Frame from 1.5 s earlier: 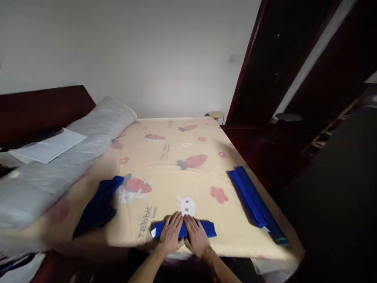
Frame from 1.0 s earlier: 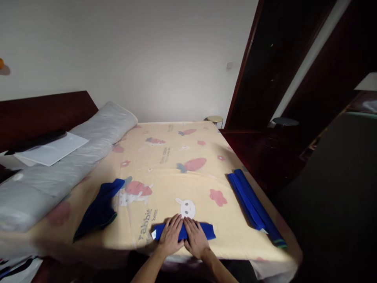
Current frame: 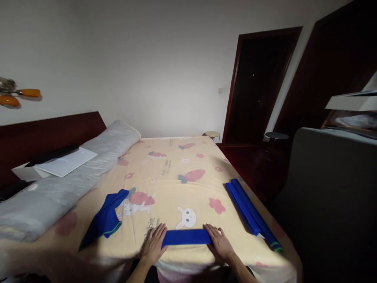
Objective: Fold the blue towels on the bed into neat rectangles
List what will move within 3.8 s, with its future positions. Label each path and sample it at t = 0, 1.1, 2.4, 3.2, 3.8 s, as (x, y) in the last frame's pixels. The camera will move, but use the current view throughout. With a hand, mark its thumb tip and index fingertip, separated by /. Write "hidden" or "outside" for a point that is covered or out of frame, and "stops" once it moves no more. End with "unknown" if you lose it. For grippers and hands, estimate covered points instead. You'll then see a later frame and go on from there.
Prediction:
folded blue towel: (186, 237) (188, 230) (240, 172) (246, 203) (245, 200)
stack of folded blue towels: (247, 209) (247, 209) (247, 209) (247, 209) (240, 208)
left hand: (165, 246)/(168, 229) (192, 253)/(189, 238) (187, 256)/(190, 238) stops
right hand: (210, 245)/(204, 227) (187, 223)/(186, 214) (247, 170)/(250, 166) (257, 221)/(264, 215) (246, 223)/(259, 212)

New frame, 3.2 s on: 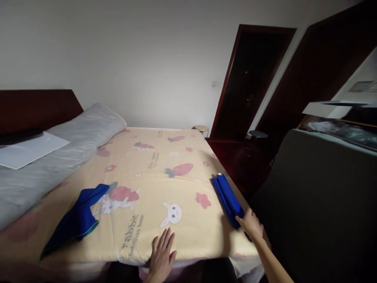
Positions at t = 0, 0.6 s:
right hand: (238, 214)/(245, 208) (228, 215)/(240, 205)

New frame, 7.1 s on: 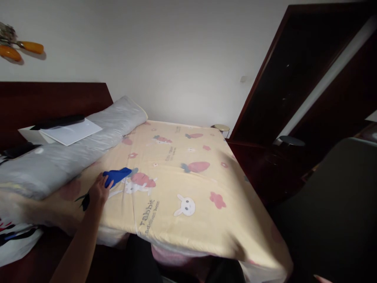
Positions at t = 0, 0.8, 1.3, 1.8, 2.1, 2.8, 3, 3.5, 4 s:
blue towel with green trim: (110, 181) (107, 175) (142, 188) (165, 222) (194, 226) (208, 231) (209, 233) (205, 233) (205, 224)
narrow bunched blue towel: hidden hidden (113, 198) (123, 196) (123, 196) (107, 196) stops
left hand: (100, 180)/(102, 172) (87, 146)/(91, 141) (165, 181)/(174, 166) (210, 251)/(215, 241) (174, 222)/(179, 207) (122, 199)/(122, 192) (158, 221)/(163, 205) (155, 218)/(157, 216) (148, 186)/(145, 190)

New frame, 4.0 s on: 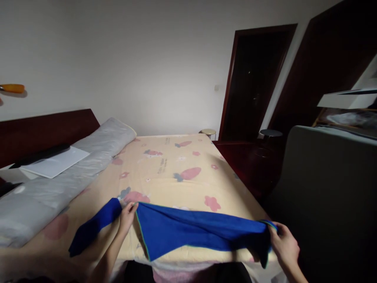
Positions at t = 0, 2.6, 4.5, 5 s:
blue towel with green trim: (199, 230) (187, 238) (185, 240) (185, 241)
right hand: (270, 224)/(271, 225) (256, 232)/(257, 234) (246, 225)/(246, 226) (248, 223)/(248, 229)

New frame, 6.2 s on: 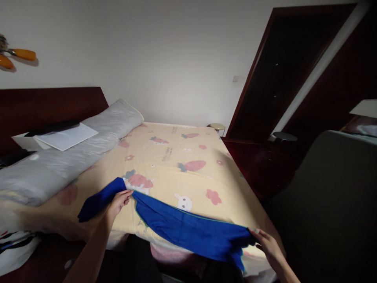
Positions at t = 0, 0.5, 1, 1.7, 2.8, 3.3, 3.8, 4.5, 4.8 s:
blue towel with green trim: (187, 230) (187, 220) (193, 211) (185, 224) (181, 204) (181, 207) (182, 204) stops
left hand: (135, 192)/(132, 193) (129, 179)/(127, 179) (107, 175)/(105, 172) (108, 170)/(106, 170) unknown
right hand: (248, 229)/(249, 232) (265, 216)/(263, 215) (313, 211)/(312, 207) (287, 196)/(287, 193) (226, 174)/(226, 175) (221, 180)/(222, 179) (213, 185)/(216, 178) (197, 184)/(197, 178) (213, 186)/(216, 182)

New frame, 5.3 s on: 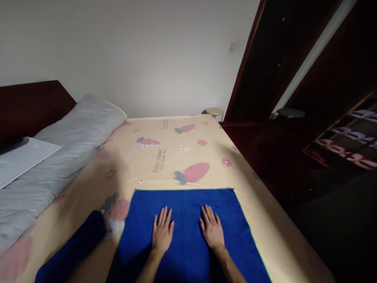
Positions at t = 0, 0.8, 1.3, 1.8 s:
left hand: (172, 223)/(172, 209) (170, 250)/(169, 234) (119, 266)/(112, 253) (128, 266)/(123, 250)
right hand: (201, 219)/(201, 206) (205, 250)/(207, 233) (254, 263)/(253, 244) unknown

